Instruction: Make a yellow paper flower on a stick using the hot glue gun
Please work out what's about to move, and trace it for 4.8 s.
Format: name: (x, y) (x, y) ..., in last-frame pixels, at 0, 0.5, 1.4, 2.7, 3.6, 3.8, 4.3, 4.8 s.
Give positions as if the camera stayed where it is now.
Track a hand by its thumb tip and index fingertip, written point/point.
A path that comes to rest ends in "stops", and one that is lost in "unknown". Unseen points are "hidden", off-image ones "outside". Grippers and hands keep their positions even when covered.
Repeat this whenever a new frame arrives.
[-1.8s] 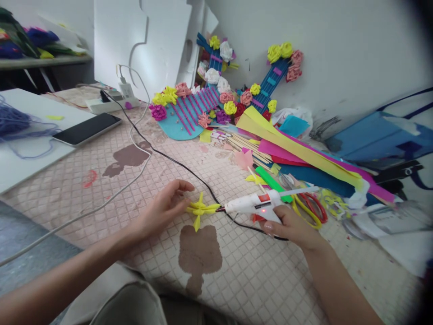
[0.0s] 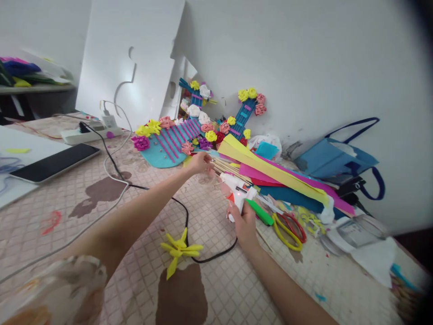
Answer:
white hot glue gun: (237, 190) (233, 188) (235, 190) (209, 173) stops
left hand: (213, 166)/(211, 162) (188, 172)/(189, 172) (206, 163)/(205, 164) (177, 190)/(176, 193) (172, 208)/(174, 209) (176, 207)/(176, 207) (177, 211)/(178, 211) (180, 206)/(184, 203)
right hand: (231, 204)/(231, 210) (226, 202)/(226, 207) (229, 203)/(228, 208) (210, 184)/(212, 184) stops

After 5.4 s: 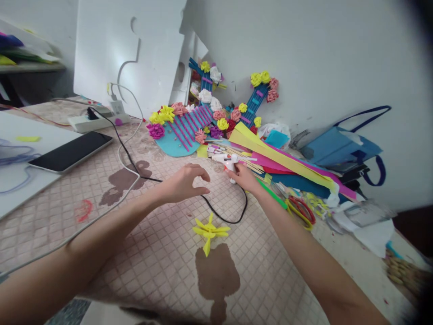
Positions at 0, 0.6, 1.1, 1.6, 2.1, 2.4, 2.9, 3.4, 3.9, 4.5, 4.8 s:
white hot glue gun: (226, 161) (226, 161) (227, 162) (227, 161) (227, 161) (227, 161) (226, 160) (218, 159) (219, 159) (216, 161) (215, 160)
left hand: (209, 191)/(209, 184) (211, 232)/(223, 206) (210, 231)/(221, 209) (209, 233)/(220, 210) (211, 231)/(222, 210) (214, 221)/(220, 206) (205, 191)/(206, 191) (204, 190)/(205, 192) (202, 192)/(204, 192) (201, 192)/(202, 193) (198, 186)/(197, 190)
right hand: (226, 171)/(228, 168) (227, 172)/(226, 168) (226, 173)/(226, 168) (226, 173)/(227, 167) (226, 173)/(227, 168) (227, 173)/(227, 167) (227, 170)/(225, 166) (220, 171)/(219, 164) stops

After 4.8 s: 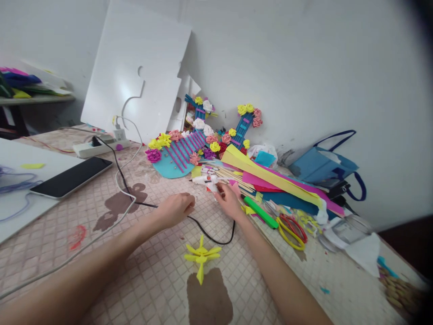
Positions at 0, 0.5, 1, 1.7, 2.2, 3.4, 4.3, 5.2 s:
yellow paper flower: (202, 255) (202, 255) (202, 255) (202, 255) (202, 255) (200, 259) (199, 261) (199, 265)
thin wooden stick: hidden hidden (260, 227) (260, 227) (259, 223) (234, 248) (256, 223) (254, 235)
left hand: (191, 208)/(190, 212) (194, 199)/(186, 203) (199, 205)/(199, 198) (198, 204)/(198, 202) (204, 214)/(202, 213) (197, 238)/(197, 242) (188, 242)/(191, 245) (197, 255)/(200, 260)
right hand: (215, 193)/(214, 183) (221, 192)/(219, 183) (283, 215)/(283, 214) (279, 212)/(281, 215) (258, 219)/(260, 224) (226, 254)/(227, 255) (252, 222)/(253, 224) (206, 267)/(204, 270)

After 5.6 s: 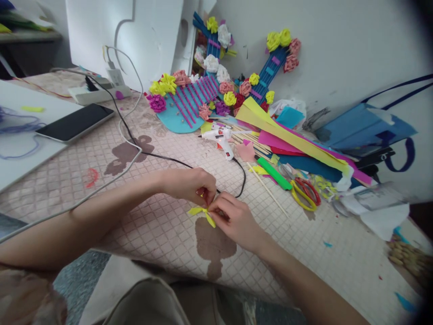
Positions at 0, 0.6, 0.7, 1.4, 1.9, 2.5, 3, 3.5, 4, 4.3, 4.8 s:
yellow paper flower: (205, 212) (205, 213) (208, 212) (209, 208) (209, 209) (212, 204) (214, 201) (215, 196) (212, 198) stops
thin wooden stick: (267, 189) (267, 189) (267, 189) (268, 187) (234, 208) (235, 208) (219, 224) (221, 224) (225, 221) (228, 218) (230, 208)
left hand: (206, 204)/(208, 209) (205, 205)/(207, 210) (204, 203)/(208, 209) (201, 197)/(204, 199) (193, 215)/(193, 209) (200, 198)/(205, 199) (208, 217)/(203, 218) (210, 217)/(204, 216) (202, 210)/(200, 216) (194, 212)/(193, 217) (191, 210)/(190, 213)
right hand: (212, 212)/(210, 216) (213, 213)/(211, 217) (231, 196)/(230, 200) (263, 183)/(265, 187) (234, 210)/(231, 210) (232, 210)/(228, 212) (215, 224)/(218, 226) (216, 220)/(219, 223) (222, 217)/(222, 221) (227, 216)/(225, 219) (227, 210)/(221, 209)

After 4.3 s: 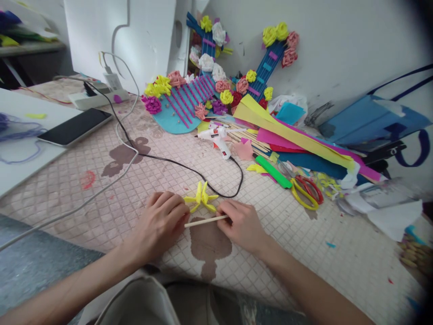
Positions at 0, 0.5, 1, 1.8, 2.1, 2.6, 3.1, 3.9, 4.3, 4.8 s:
yellow paper flower: (202, 199) (202, 199) (202, 199) (198, 203) (198, 203) (197, 204) stops
thin wooden stick: (222, 218) (222, 208) (221, 214) (232, 215) (232, 215) (227, 224) (226, 222) (219, 217) stops
left hand: (188, 213)/(187, 217) (185, 210)/(184, 214) (188, 215)/(187, 218) (186, 215)/(195, 216) (191, 220)/(197, 222) stops
right hand: (223, 215)/(221, 219) (221, 209)/(215, 209) (219, 217)/(206, 213) (217, 218)/(212, 219) (217, 219)/(212, 221) (207, 224)/(205, 223) (202, 222)/(201, 225) (201, 221)/(197, 219) (202, 222)/(199, 225) (202, 220)/(198, 222)

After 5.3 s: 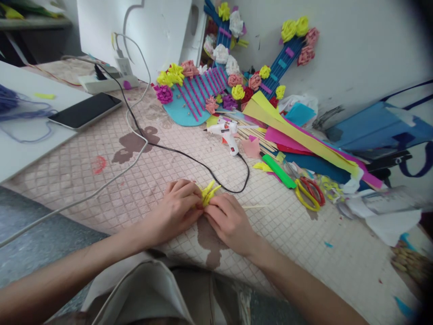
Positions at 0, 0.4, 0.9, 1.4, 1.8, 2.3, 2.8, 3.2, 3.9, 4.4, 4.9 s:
right hand: (208, 213)/(204, 216) (210, 210)/(206, 213) (210, 210)/(208, 211) (210, 211)/(208, 208) (212, 208)/(211, 210) (213, 207)/(212, 211) (205, 217)/(212, 219) (204, 214)/(211, 218) (212, 209)/(210, 205) (210, 206)/(210, 210) (210, 206)/(211, 210)

